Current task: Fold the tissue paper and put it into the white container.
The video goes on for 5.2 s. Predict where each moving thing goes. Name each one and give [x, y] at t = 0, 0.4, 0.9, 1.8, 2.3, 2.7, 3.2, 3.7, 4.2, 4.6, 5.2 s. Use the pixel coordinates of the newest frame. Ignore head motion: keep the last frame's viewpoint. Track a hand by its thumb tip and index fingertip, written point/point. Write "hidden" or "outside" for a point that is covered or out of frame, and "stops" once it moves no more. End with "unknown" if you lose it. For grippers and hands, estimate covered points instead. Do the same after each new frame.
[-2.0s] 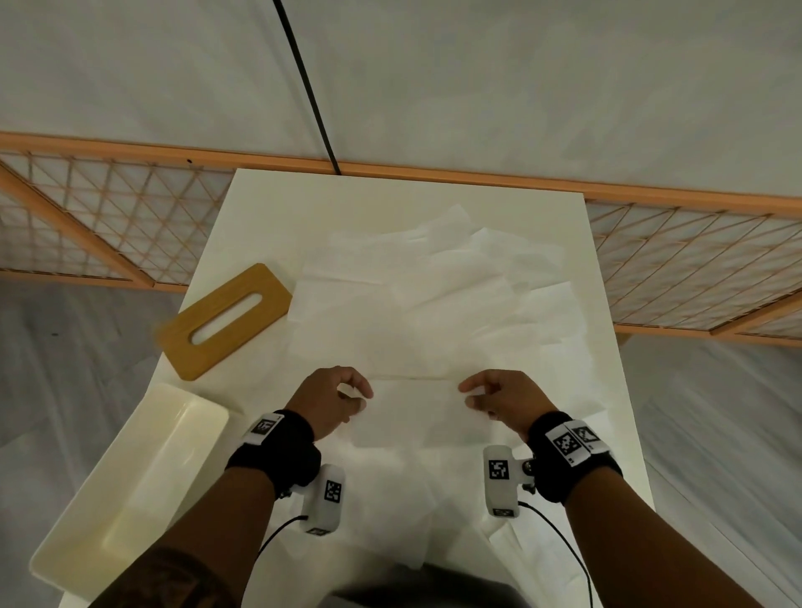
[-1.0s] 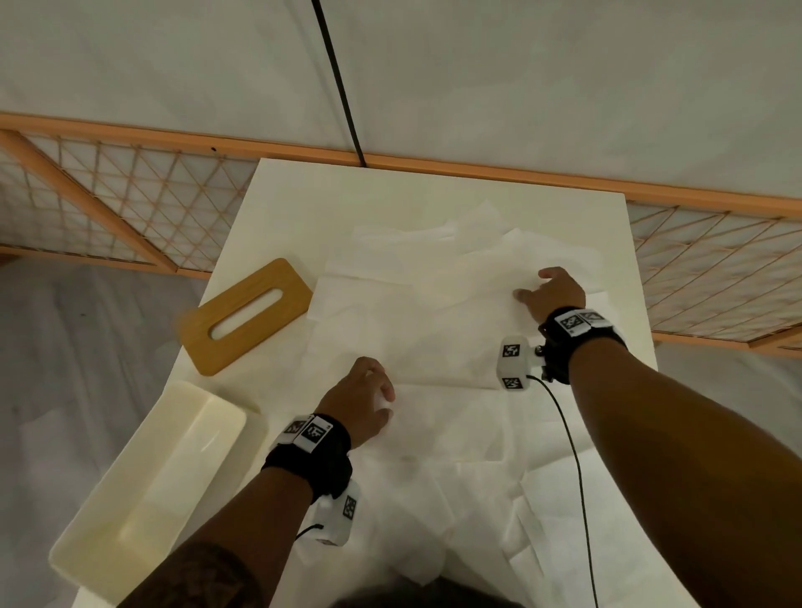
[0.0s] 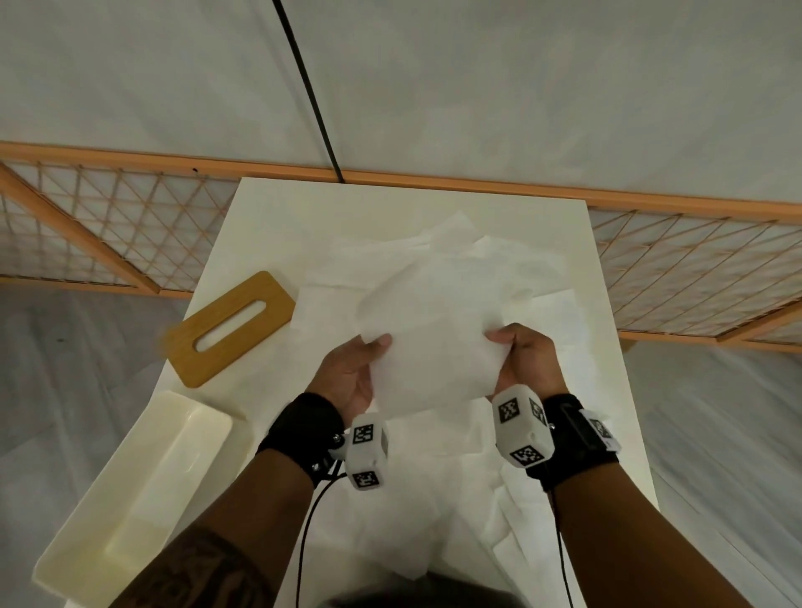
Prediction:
white tissue sheet: [432, 338] [398, 359] [406, 387] [416, 417] [404, 428] [404, 428] [404, 428] [404, 428] [404, 428] [404, 428] hidden
white tissue sheet: [372, 338] [372, 338] [372, 338] [372, 338] [372, 338] [372, 338] [395, 325] [421, 343] [417, 372] [419, 392] [419, 423]
left hand: [391, 340]/[399, 332] [358, 352]/[363, 341] [339, 369]/[363, 364] [372, 418]/[380, 393] [379, 425]/[383, 380] [389, 404]/[392, 390] [396, 400]/[392, 389] [394, 340]/[389, 331] [368, 351]/[380, 343] [362, 375]/[381, 369] [364, 420]/[380, 409]
right hand: [490, 340]/[459, 322] [458, 349]/[445, 342] [485, 358]/[457, 356] [480, 399]/[477, 385] [403, 359]/[424, 335] [415, 341]/[424, 345] [435, 348]/[435, 334] [461, 321]/[463, 333] [462, 352]/[456, 337] [484, 371]/[462, 366] [470, 423]/[461, 413]

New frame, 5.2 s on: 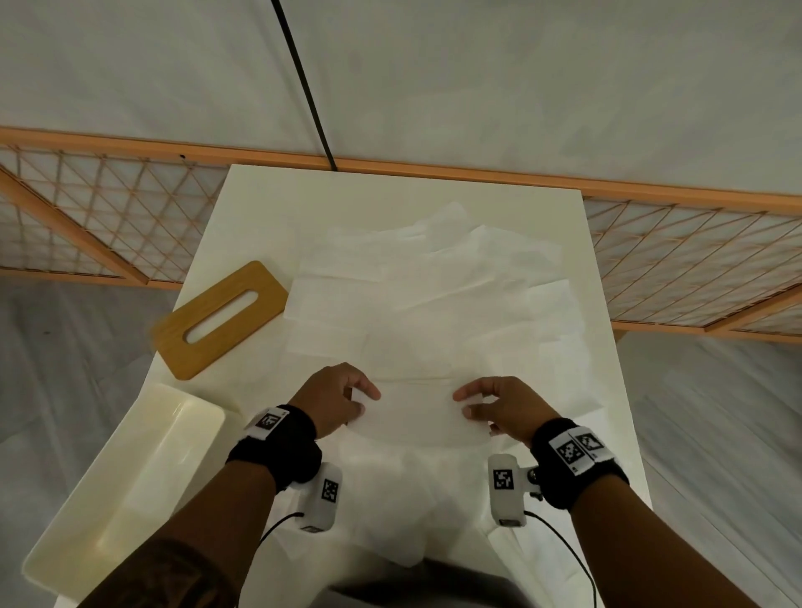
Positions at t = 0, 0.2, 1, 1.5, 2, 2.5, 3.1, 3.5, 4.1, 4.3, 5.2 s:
white tissue sheet: [454, 313] [454, 313] [454, 313] [437, 326] [429, 351] [414, 356] [419, 360] [413, 380] [414, 406] [415, 405] [423, 422]
left hand: [359, 411]/[375, 399] [357, 410]/[371, 402] [361, 410]/[370, 394] [380, 375]/[376, 378] [392, 343]/[388, 333] [379, 355]/[381, 332] [365, 364]/[375, 350] [360, 353]/[371, 360] [371, 419]/[370, 399] [369, 426]/[367, 407] [402, 401]/[403, 383]
right hand: [466, 412]/[457, 403] [459, 410]/[457, 398] [482, 304]/[505, 286] [486, 318]/[474, 313] [486, 354]/[454, 341] [481, 351]/[452, 330] [472, 358]/[456, 346] [470, 339]/[456, 364] [460, 407]/[454, 389] [459, 402]/[458, 391] [477, 326]/[493, 305]

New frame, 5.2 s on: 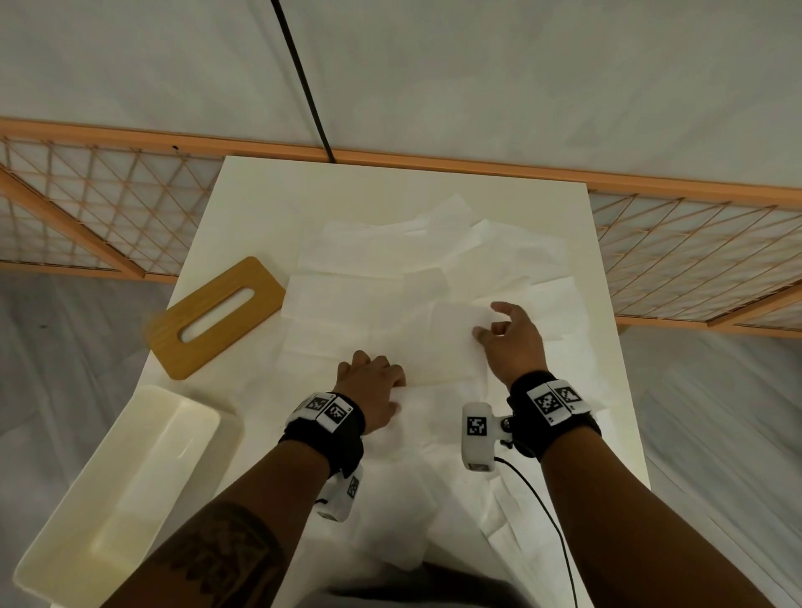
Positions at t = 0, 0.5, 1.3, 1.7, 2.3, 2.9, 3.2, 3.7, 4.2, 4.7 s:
white tissue sheet: [445, 338] [437, 333] [430, 365] [421, 359] [419, 374] [421, 383] [420, 385] [417, 410] [418, 419] [420, 422]
left hand: [401, 401]/[402, 383] [401, 404]/[405, 387] [407, 340]/[415, 324] [373, 348]/[374, 336] [350, 359]/[373, 353] [371, 352]/[367, 350] [365, 345]/[368, 353] [360, 390]/[366, 387] [370, 428]/[366, 410] [380, 419]/[377, 396]
right hand: [479, 326]/[495, 304] [453, 352]/[471, 331] [442, 337]/[432, 313] [467, 357]/[459, 342] [494, 353]/[465, 346] [469, 371]/[463, 338] [466, 369]/[463, 338] [468, 401]/[460, 388] [467, 392]/[464, 388] [430, 294]/[453, 276]

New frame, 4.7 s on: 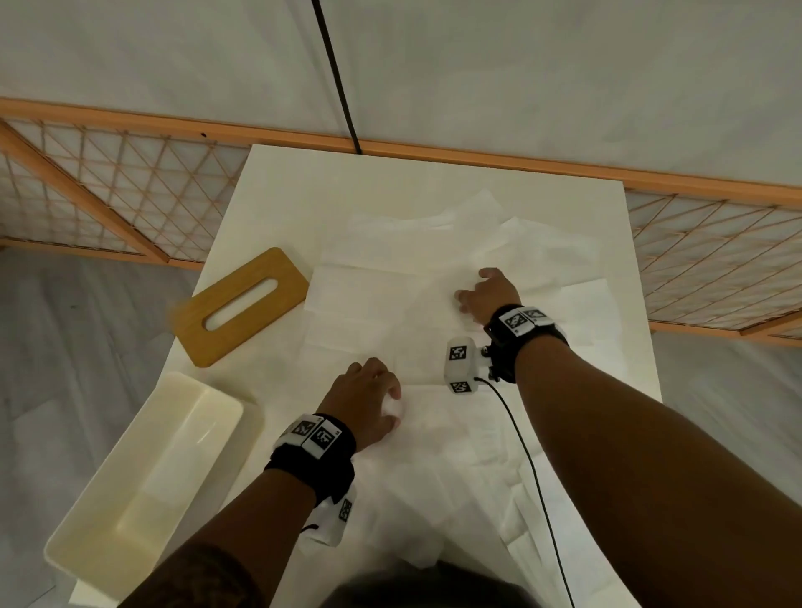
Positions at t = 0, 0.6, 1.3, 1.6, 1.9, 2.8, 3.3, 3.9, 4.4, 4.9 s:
white tissue sheet: [388, 298] [410, 303] [455, 343] [446, 341] [465, 337] [436, 331] [436, 321] [479, 312] [461, 342] [447, 346]
left hand: [401, 418]/[398, 394] [407, 382]/[397, 376] [411, 338]/[381, 320] [408, 342]/[372, 320] [422, 303]/[426, 332] [396, 301]/[381, 303] [358, 303]/[345, 292] [419, 284]/[428, 320] [401, 312]/[408, 310] [378, 334]/[397, 322]
right hand: [454, 292]/[479, 274] [488, 322]/[484, 318] [539, 357]/[533, 355] [497, 344]/[499, 342] [522, 336]/[508, 322] [490, 308]/[502, 309] [510, 312]/[527, 307] [508, 299]/[497, 292] [507, 322]/[497, 310] [529, 339]/[507, 337]

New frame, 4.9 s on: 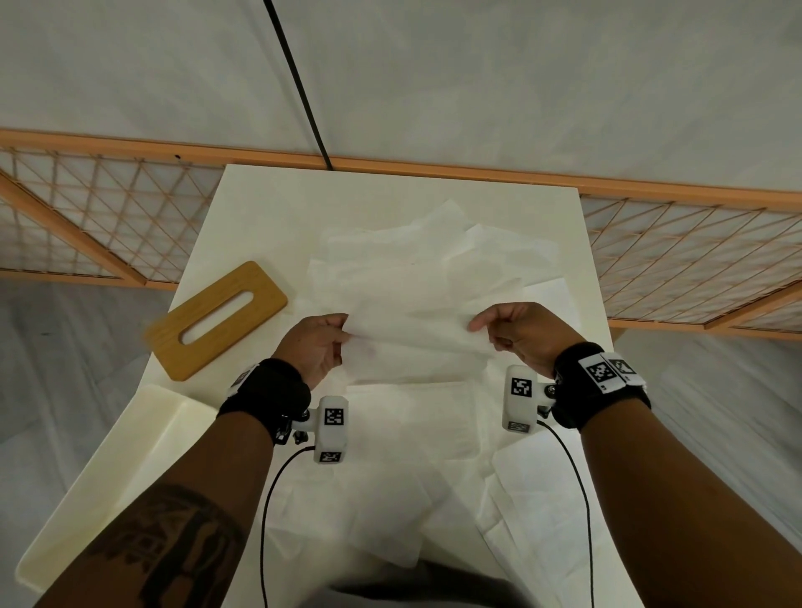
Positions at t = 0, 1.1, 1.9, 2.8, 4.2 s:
white tissue sheet: [416, 345] [410, 418] [411, 422] [411, 422] hidden
white tissue sheet: hidden [390, 295] [386, 302] [422, 341] [409, 418]
left hand: [350, 338]/[369, 325] [367, 434]/[365, 412] [379, 407]/[366, 401] [369, 336]/[378, 322] [369, 435]/[368, 417]
right hand: [493, 335]/[472, 334] [457, 413]/[458, 408] [440, 309]/[451, 313] [482, 328]/[465, 319] [458, 407]/[456, 401]

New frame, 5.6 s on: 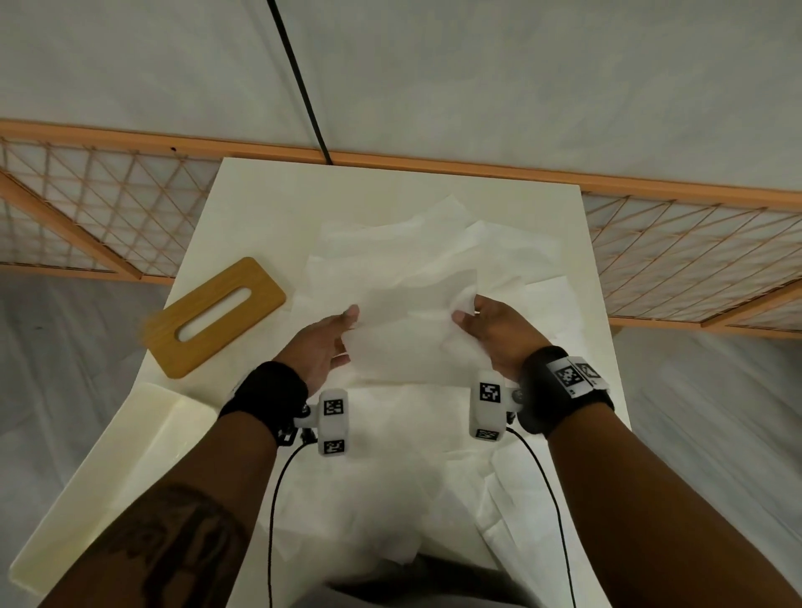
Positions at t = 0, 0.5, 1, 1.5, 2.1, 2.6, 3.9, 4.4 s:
white tissue sheet: [411, 330] [421, 338] [417, 348] [417, 364] [409, 422] [409, 420] [425, 427] [425, 427]
white tissue sheet: hidden hidden hidden hidden [370, 330] [370, 330] [398, 335] [425, 320]
left hand: [359, 304]/[364, 317] [367, 321]/[367, 308] [354, 341]/[358, 307] [368, 358]/[370, 337] [358, 432]/[366, 418] [369, 429]/[358, 413] [380, 410]/[392, 385] [394, 411]/[390, 382]
right hand: [452, 312]/[442, 311] [473, 326]/[463, 316] [474, 343]/[461, 333] [470, 353]/[466, 327] [454, 405]/[460, 393] [450, 387]/[468, 381] [463, 327]/[469, 325] [489, 281]/[489, 282]

